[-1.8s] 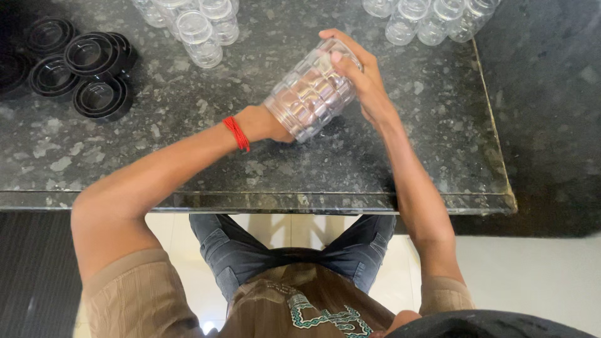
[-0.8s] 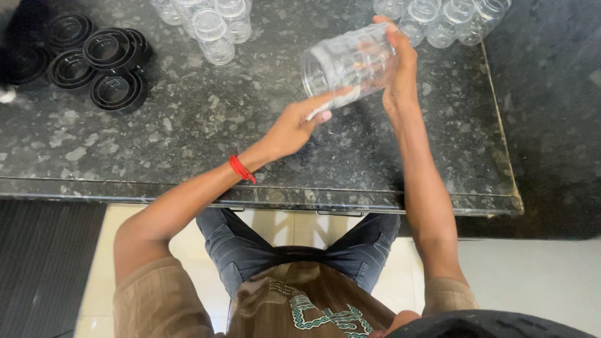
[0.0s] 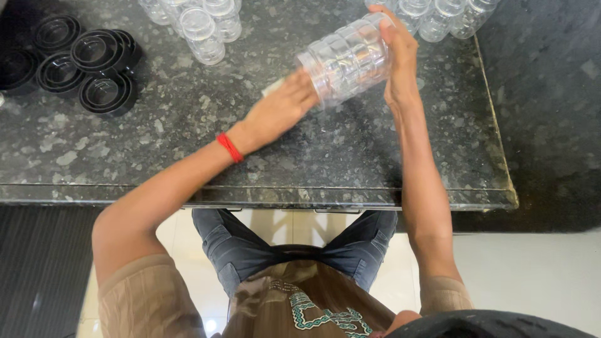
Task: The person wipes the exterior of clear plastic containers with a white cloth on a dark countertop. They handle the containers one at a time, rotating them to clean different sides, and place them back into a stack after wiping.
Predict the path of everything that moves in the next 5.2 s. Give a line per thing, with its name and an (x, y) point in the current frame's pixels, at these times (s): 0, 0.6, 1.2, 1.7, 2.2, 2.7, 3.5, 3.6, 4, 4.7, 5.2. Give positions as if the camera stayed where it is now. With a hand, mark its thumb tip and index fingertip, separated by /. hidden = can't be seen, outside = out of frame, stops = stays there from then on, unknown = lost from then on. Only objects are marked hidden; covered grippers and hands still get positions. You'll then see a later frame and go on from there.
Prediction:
large clear textured plastic jar: (347, 60) (340, 70) (338, 66) (347, 62) (321, 82) (323, 77) (328, 72) (326, 70) (325, 84) (319, 82) (313, 77)
white cloth: (273, 88) (328, 93) (327, 85) (320, 93) (332, 82) (330, 79) (327, 76) (326, 77) (323, 81) (319, 88) (337, 67)
left hand: (305, 105)/(328, 83) (314, 108)/(350, 90) (315, 111)/(339, 86) (318, 125)/(335, 103) (307, 132)/(337, 102) (326, 108)/(357, 79) (290, 86)/(336, 81) (290, 87)/(335, 77) (323, 160)/(348, 101) (318, 148)/(338, 107) (299, 103)/(334, 84)
right hand: (384, 27)/(372, 9) (375, 37)/(364, 11) (376, 32)/(363, 13) (394, 28)/(370, 14) (351, 46)/(339, 28) (363, 40)/(344, 20) (366, 40)/(343, 24) (367, 41)/(343, 22) (370, 45)/(338, 28) (362, 47)/(334, 23) (345, 46)/(333, 24)

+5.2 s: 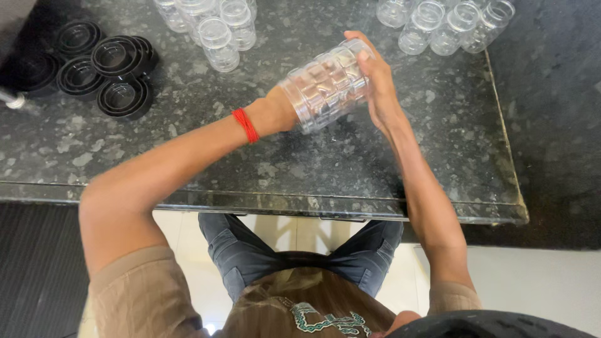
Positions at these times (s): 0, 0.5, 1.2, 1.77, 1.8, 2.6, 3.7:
large clear textured plastic jar: (327, 85) (340, 73) (315, 85) (319, 89) (320, 88) (316, 97) (357, 70)
white cloth: (349, 77) (321, 105) (331, 88) (350, 91) (351, 91) (340, 99) (331, 98)
left hand: (311, 111)/(346, 93) (328, 122)/(346, 94) (331, 73)/(341, 62) (331, 115)/(352, 108) (329, 115)/(350, 109) (328, 118)/(347, 100) (326, 111)/(332, 92)
right hand: (360, 57)/(348, 35) (386, 43)/(352, 35) (354, 57)/(328, 56) (359, 56)/(330, 57) (359, 56)/(330, 57) (349, 61)/(330, 57) (402, 47)/(377, 43)

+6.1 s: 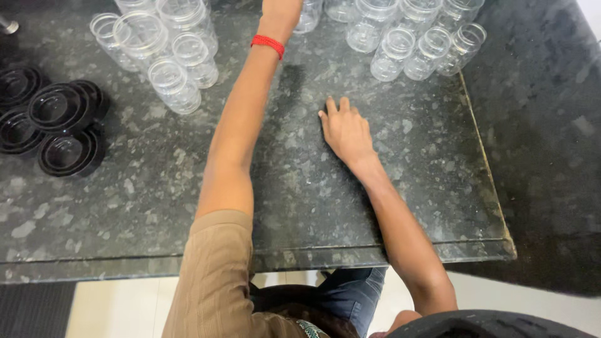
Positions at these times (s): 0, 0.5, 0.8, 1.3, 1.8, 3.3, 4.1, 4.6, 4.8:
white cloth: hidden hidden hidden (269, 4) (268, 4) (163, 114) (203, 131) (271, 103) (281, 95)
medium clear textured plastic jar: (189, 23) (189, 23) (189, 23) (189, 23) (189, 23) (179, 30) (280, 55) (325, 98) (324, 99)
right hand: (322, 114)/(331, 100) (321, 113)/(330, 98) (319, 112)/(329, 97) (316, 113)/(326, 97) (316, 110)/(326, 96) (202, 36)/(186, 22) (286, 61)/(287, 61) (342, 94)/(327, 87) (339, 98)/(326, 87)

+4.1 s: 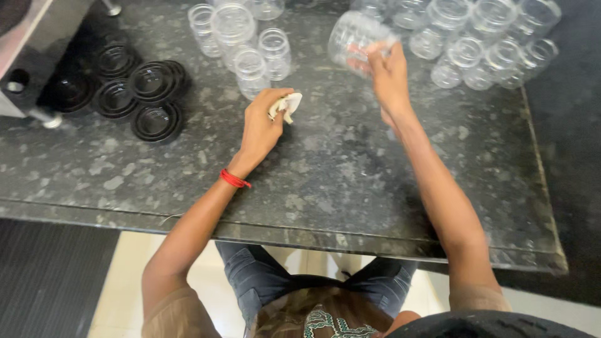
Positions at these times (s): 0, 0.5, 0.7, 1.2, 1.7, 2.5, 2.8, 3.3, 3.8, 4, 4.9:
white cloth: (285, 106) (349, 87) (358, 80) (384, 85) (366, 72) (390, 77) (417, 107) (391, 84) (392, 87) (412, 110) (359, 80)
medium clear textured plastic jar: (361, 43) (396, 89) (395, 90) (384, 92) (382, 93) (389, 98) (396, 91) (396, 97) (401, 94) (394, 91) (404, 86)
left hand: (281, 109)/(289, 89) (354, 81)/(348, 76) (362, 78)/(360, 72) (388, 109)/(399, 82) (384, 92)/(391, 68) (386, 86)/(393, 62) (393, 121)/(419, 102) (392, 107)/(397, 90) (386, 90)/(397, 61) (394, 115)/(406, 98) (353, 63)/(360, 71)
right hand: (372, 48)/(371, 48) (421, 84)/(403, 77) (418, 87)/(402, 76) (404, 95)/(390, 83) (373, 125)/(371, 110) (383, 119)/(385, 95) (434, 94)/(412, 81) (422, 96)/(406, 84) (431, 94)/(414, 82) (430, 93)/(412, 79) (399, 109)/(394, 95)

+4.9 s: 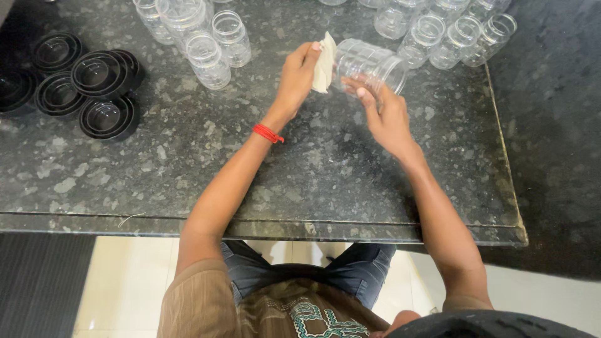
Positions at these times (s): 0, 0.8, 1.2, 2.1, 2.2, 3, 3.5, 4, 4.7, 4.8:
white cloth: (324, 64) (372, 77) (365, 69) (341, 86) (344, 84) (376, 66) (395, 83) (361, 51) (389, 78) (378, 73)
medium clear textured plastic jar: (369, 69) (350, 80) (356, 74) (361, 83) (375, 82) (381, 88) (388, 80) (378, 87) (386, 79) (377, 88)
left hand: (317, 45)/(325, 54) (350, 92)/(370, 73) (361, 94)/(369, 68) (344, 56)/(350, 73) (352, 62)/(358, 63) (362, 82)/(371, 51) (383, 102)/(393, 69) (362, 75)/(356, 45) (375, 121)/(388, 88) (367, 99)/(375, 64)
right hand: (362, 92)/(357, 78) (360, 97)/(365, 67) (362, 101)/(370, 65) (386, 76)/(383, 55) (408, 71)/(404, 49) (399, 80)/(400, 58) (415, 70)/(406, 51) (408, 75)/(403, 52) (420, 72)/(387, 63) (402, 72)/(378, 61)

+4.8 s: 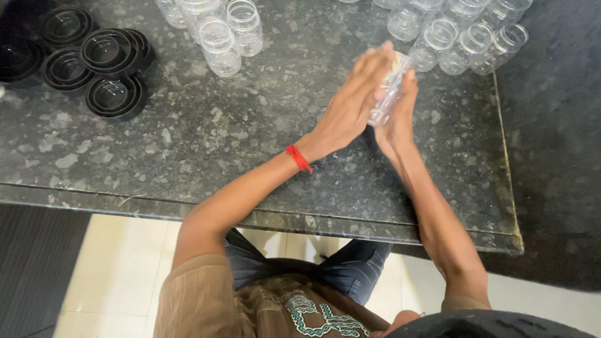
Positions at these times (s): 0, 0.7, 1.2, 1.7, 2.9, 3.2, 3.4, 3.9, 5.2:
white cloth: (392, 71) (379, 85) (377, 73) (368, 63) (376, 60) (387, 89) (364, 47) (353, 50) (385, 95)
medium clear textured plastic jar: (387, 86) (377, 82) (374, 91) (378, 90) (374, 89) (378, 79) (373, 84) (371, 83) (376, 84)
left hand: (378, 96)/(390, 62) (367, 115)/(379, 78) (367, 96)/(370, 61) (363, 85)/(361, 49) (376, 86)/(374, 45) (377, 107)/(390, 73) (362, 73)/(363, 37) (352, 73)/(353, 41) (382, 119)/(388, 78)
right hand: (414, 73)/(390, 60) (407, 76)/(385, 65) (394, 74)/(380, 62) (406, 75)/(382, 58) (393, 80)/(373, 62) (403, 74)/(380, 61) (397, 74)/(368, 60) (400, 73)/(368, 62) (398, 84)/(384, 70)

